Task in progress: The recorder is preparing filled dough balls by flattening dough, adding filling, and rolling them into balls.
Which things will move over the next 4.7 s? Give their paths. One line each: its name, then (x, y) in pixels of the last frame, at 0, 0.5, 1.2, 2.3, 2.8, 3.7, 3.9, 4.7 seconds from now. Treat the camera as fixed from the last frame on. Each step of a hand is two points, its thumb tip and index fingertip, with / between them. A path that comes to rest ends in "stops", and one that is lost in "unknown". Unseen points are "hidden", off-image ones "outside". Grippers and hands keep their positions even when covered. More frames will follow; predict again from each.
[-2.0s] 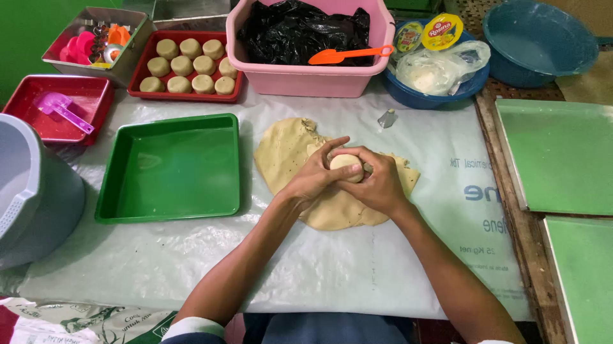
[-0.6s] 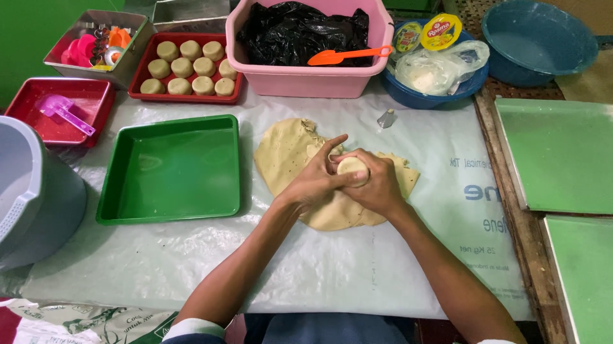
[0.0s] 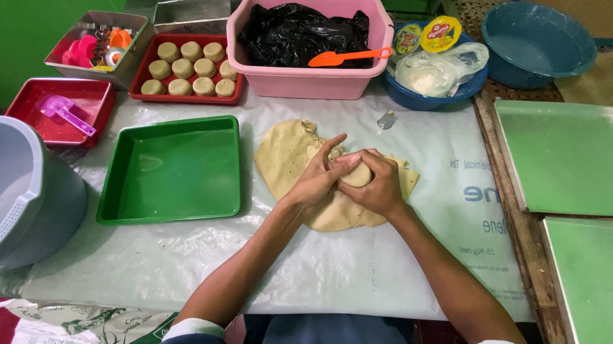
round shaped dough ball: (356, 173) (358, 171) (344, 162) (347, 171) (344, 166) (355, 168) (356, 174) (357, 177)
left hand: (355, 163)/(343, 136) (362, 179)/(343, 133) (362, 173)/(344, 129) (347, 157)/(334, 135) (356, 169)/(340, 132) (345, 158)/(329, 134) (360, 181)/(342, 137) (352, 170)/(339, 142)
right hand: (333, 178)/(342, 165) (341, 174)/(341, 160) (341, 182)/(333, 140) (329, 182)/(333, 153) (335, 186)/(337, 150) (333, 180)/(343, 148) (332, 185)/(333, 161) (332, 184)/(339, 170)

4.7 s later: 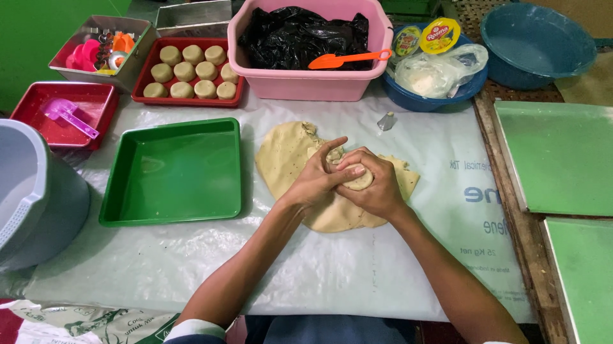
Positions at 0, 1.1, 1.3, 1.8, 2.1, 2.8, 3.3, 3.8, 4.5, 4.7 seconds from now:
round shaped dough ball: (357, 177) (351, 166) (349, 164) (395, 84) (288, 63) (268, 74) (103, 129) stops
left hand: (352, 169)/(339, 141) (361, 175)/(337, 129) (354, 159)/(330, 128) (394, 144)/(385, 110) (432, 167)/(422, 154) (413, 169)/(425, 151) (373, 157)/(383, 133) (270, 114)/(266, 104) (280, 122)/(261, 104) (276, 121)/(263, 104)
right hand: (332, 183)/(339, 169) (344, 180)/(339, 151) (340, 174)/(335, 148) (411, 87)/(413, 59) (299, 95)/(280, 48) (266, 96)/(275, 65) (336, 67)/(336, 48) (285, 128)/(290, 102) (274, 123)/(287, 122) (281, 121)/(287, 124)

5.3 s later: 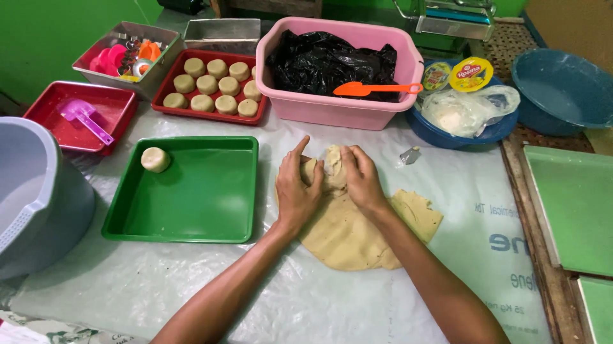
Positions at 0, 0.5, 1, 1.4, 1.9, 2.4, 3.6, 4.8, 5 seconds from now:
small irregular lump of dough: (333, 164) (351, 176) (357, 182) (360, 181) (401, 167) (364, 176) (354, 181) (371, 191) (373, 193)
left hand: (321, 164)/(309, 138) (334, 180)/(334, 161) (333, 177)/(329, 141) (338, 197)/(334, 156) (333, 190)/(326, 156) (340, 194)/(334, 149) (346, 196)/(332, 142) (341, 207)/(346, 167) (342, 207)/(348, 169)
right hand: (346, 151)/(338, 162) (347, 190)/(355, 176) (360, 195)/(356, 189) (367, 192)/(363, 186) (405, 179)/(404, 158) (364, 178)/(355, 161) (353, 189)/(341, 176) (363, 197)/(361, 191) (369, 198)/(366, 193)

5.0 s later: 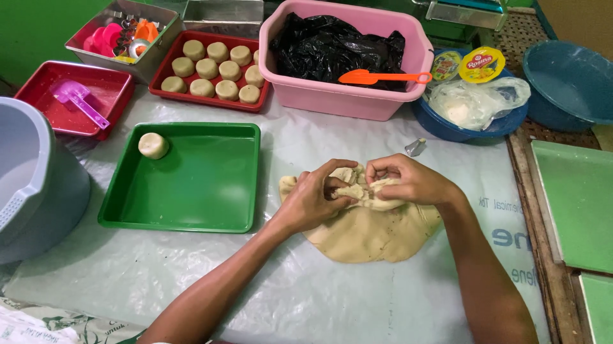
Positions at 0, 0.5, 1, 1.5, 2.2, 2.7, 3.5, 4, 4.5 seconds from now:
small irregular lump of dough: (382, 191) (395, 179) (406, 168) (395, 161) (421, 166) (402, 165) (367, 174) (359, 180) (362, 183)
left hand: (349, 205)/(357, 164) (348, 206)/(359, 173) (353, 217)/(365, 176) (354, 218)/(364, 177) (352, 218)/(363, 179) (353, 218)/(363, 189) (353, 195)/(340, 147) stops
right hand: (377, 196)/(374, 191) (385, 183)/(379, 183) (398, 128)/(400, 169) (401, 142)/(375, 146) (433, 128)/(416, 173) (384, 143)/(377, 126) (353, 179)/(360, 182) (349, 179)/(370, 198) (350, 177)/(367, 200)

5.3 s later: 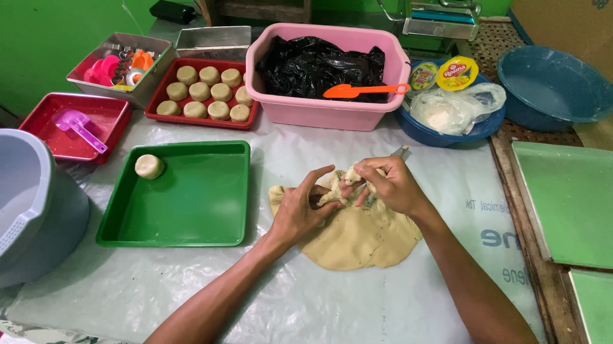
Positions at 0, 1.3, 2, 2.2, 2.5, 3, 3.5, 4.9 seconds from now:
small irregular lump of dough: (365, 178) (373, 166) (393, 176) (375, 175) (354, 188) (351, 189) (372, 180) (331, 182)
left hand: (341, 208)/(334, 166) (341, 213)/(348, 186) (344, 214)/(346, 179) (340, 201)/(332, 167) (336, 197)/(324, 160) (339, 201)/(324, 160) (340, 208)/(336, 171) (337, 175)/(337, 169)
right hand: (356, 167)/(352, 182) (371, 148)/(366, 129) (393, 138)/(388, 182) (368, 155)/(364, 171) (333, 190)/(354, 199) (337, 184)/(351, 201) (363, 162)/(366, 181) (327, 192)/(324, 165)

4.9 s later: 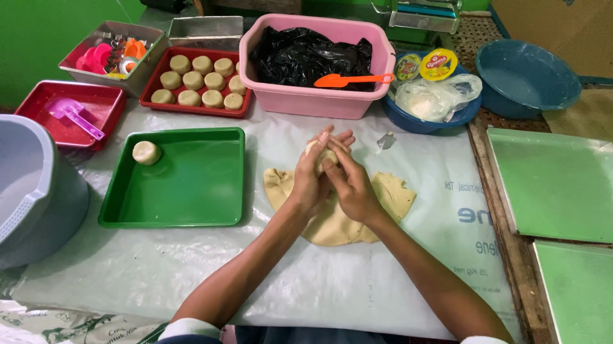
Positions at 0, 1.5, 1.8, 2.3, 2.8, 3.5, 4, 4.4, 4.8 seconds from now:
small irregular lump of dough: (323, 156) (314, 169) (311, 162) (320, 165) (323, 166) (314, 164) (317, 165) (305, 160) (313, 168)
left hand: (328, 148)/(328, 144) (313, 153)/(325, 145) (332, 154)/(327, 150) (344, 164)/(336, 155) (345, 165)/(338, 159) (325, 157)/(331, 149) (343, 166)/(335, 139) (319, 147)/(321, 140) (303, 140)/(320, 151)
right hand: (319, 164)/(316, 140) (335, 175)/(335, 167) (341, 170)/(337, 164) (343, 168)/(339, 165) (343, 167)/(340, 164) (355, 158)/(357, 150) (334, 178)/(335, 173) (348, 170)/(346, 166) (348, 170)/(345, 167)

